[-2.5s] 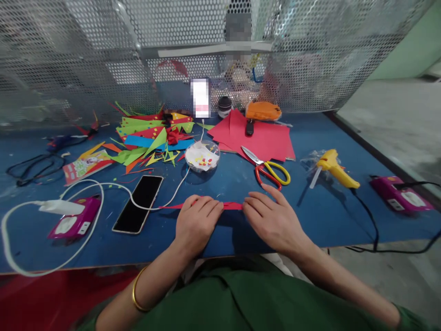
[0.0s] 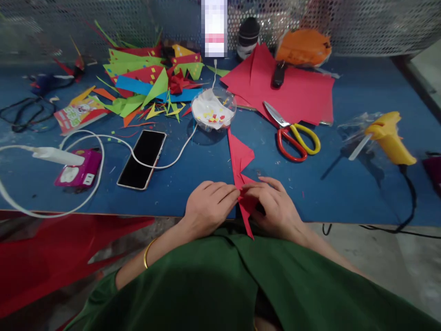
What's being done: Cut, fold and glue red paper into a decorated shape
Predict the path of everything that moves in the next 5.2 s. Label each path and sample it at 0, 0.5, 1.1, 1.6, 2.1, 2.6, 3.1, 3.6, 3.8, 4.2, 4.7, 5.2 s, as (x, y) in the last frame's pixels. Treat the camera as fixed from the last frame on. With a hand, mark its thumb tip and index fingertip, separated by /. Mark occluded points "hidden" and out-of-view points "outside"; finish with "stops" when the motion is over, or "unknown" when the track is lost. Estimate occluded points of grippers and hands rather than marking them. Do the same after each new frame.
folded red paper cutout: (240, 177) (244, 174) (243, 171) (242, 168) (244, 167) stops
left hand: (237, 197)/(240, 193) (235, 201)/(238, 199) (235, 198)/(237, 201) (237, 195)/(231, 198) (237, 191)/(232, 195) (238, 190)/(233, 191) (238, 190)/(236, 185) (239, 190)/(239, 181) (238, 191)/(240, 183) (243, 226)/(244, 196) (241, 228)/(246, 197) (238, 221)/(240, 197)
right hand: (252, 199)/(241, 197) (255, 201)/(256, 191) (251, 198)/(251, 199) (250, 194)/(254, 197) (251, 195)/(255, 198) (250, 196)/(257, 199) (252, 195)/(256, 198) (254, 195)/(257, 199) (254, 195)/(257, 199) (257, 194)/(258, 199) (255, 212)/(245, 200) (261, 216)/(248, 208)

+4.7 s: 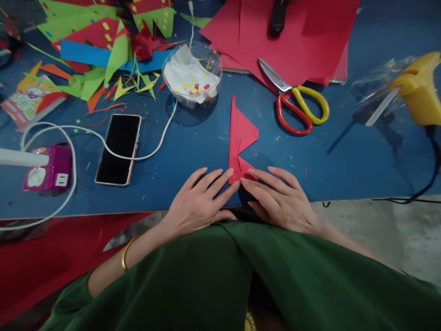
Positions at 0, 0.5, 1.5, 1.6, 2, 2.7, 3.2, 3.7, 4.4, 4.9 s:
folded red paper cutout: (239, 145) (238, 146) (238, 147) (239, 146) (238, 130) (237, 127) (236, 126) (237, 126) (238, 126) (238, 130)
left hand: (237, 215)/(240, 182) (234, 208)/(233, 183) (237, 203)/(236, 184) (231, 189)/(236, 180) (234, 173)/(237, 165) (239, 184)/(235, 162) (238, 185)/(235, 162) (239, 188)/(236, 162) (234, 186)/(235, 166) (228, 161)/(232, 151)
right hand: (251, 198)/(239, 186) (258, 201)/(244, 195) (256, 198)/(245, 191) (258, 190)/(244, 184) (249, 171)/(239, 164) (243, 181)/(240, 163) (245, 184)/(242, 165) (243, 189)/(240, 166) (251, 182)/(244, 166) (256, 166)/(249, 145)

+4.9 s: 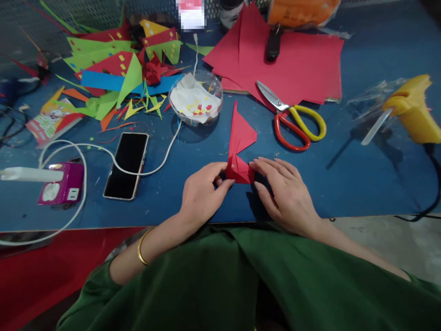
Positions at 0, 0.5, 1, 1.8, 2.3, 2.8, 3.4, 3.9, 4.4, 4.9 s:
folded red paper cutout: (238, 149) (230, 173) (227, 165) (246, 156) (248, 157) (250, 159) stops
left hand: (230, 178)/(233, 168) (191, 183)/(204, 191) (173, 154)/(182, 142) (238, 170)/(236, 168) (233, 175)/(237, 165) (246, 191)/(247, 183) (241, 189)/(246, 184) stops
right hand: (257, 184)/(249, 163) (259, 151)/(247, 145) (248, 162)/(250, 162) (269, 170)/(264, 161) (261, 184)/(252, 181) (266, 189)/(253, 185) (287, 197)/(286, 209) (390, 83)/(381, 90) (347, 87)/(354, 103) (376, 56)/(406, 6)

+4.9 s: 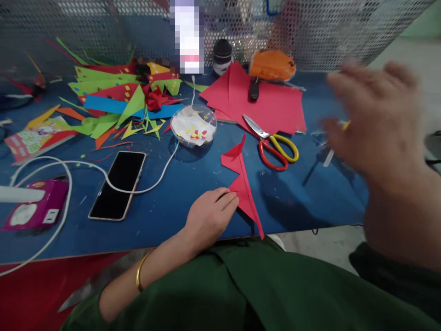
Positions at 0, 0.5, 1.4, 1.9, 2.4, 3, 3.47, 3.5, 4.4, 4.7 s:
left hand: (236, 205)/(239, 200) (234, 206)/(238, 201) (236, 210)/(240, 199) (241, 207)/(243, 203) (243, 207)/(243, 205) (232, 200)/(232, 202) (234, 198)/(233, 200) stops
right hand: (321, 111)/(331, 86) (269, 205)/(248, 191) (267, 205)/(249, 193) (272, 212)/(253, 207) (262, 206)/(248, 201) (254, 199)/(251, 200) (253, 196)/(255, 203) (253, 196)/(255, 203) (251, 192)/(256, 198) (250, 192)/(257, 198)

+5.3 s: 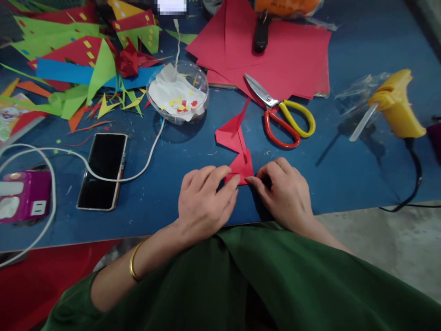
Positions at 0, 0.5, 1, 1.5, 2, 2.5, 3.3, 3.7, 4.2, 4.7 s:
folded red paper cutout: (238, 152) (238, 151) (238, 151) (240, 152) (237, 150) (234, 137) (231, 148) (223, 129) (217, 109) (230, 105)
left hand: (234, 187)/(240, 177) (245, 200)/(245, 179) (244, 206)/(248, 184) (233, 214)/(238, 192) (240, 212)/(243, 189) (236, 169)/(236, 167) (212, 127)/(212, 129) (188, 113)/(190, 116) (174, 103)/(182, 107) (171, 93)/(194, 106)
right hand: (249, 175)/(259, 180) (254, 176)/(257, 174) (262, 202)/(246, 185) (263, 200)/(247, 185) (261, 198)/(243, 182) (253, 170)/(238, 165) (216, 131)/(219, 138) (247, 80)/(241, 101) (266, 73)/(261, 82) (264, 94)/(277, 83)

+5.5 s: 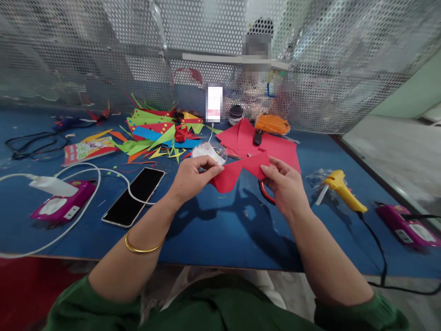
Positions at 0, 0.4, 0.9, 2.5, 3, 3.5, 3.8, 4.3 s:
folded red paper cutout: (240, 169) (225, 187) (221, 191) (220, 176) (227, 190) (226, 192) (227, 190) (220, 189)
yellow hot glue gun: (341, 188) (341, 188) (341, 188) (346, 182) (313, 158) (265, 168) (268, 168) (262, 186)
left hand: (223, 168)/(218, 175) (230, 179)/(227, 182) (233, 182)/(233, 185) (227, 164)/(226, 161) (243, 175)/(240, 178) (240, 177)/(241, 179) (238, 172)/(238, 172) (231, 167)/(235, 168)
right hand: (260, 166)/(265, 159) (241, 181)/(243, 169) (239, 183)/(242, 168) (344, 188)/(351, 192) (284, 164)/(287, 165) (244, 178)/(250, 175) (251, 174)/(253, 173) (248, 191)/(248, 188)

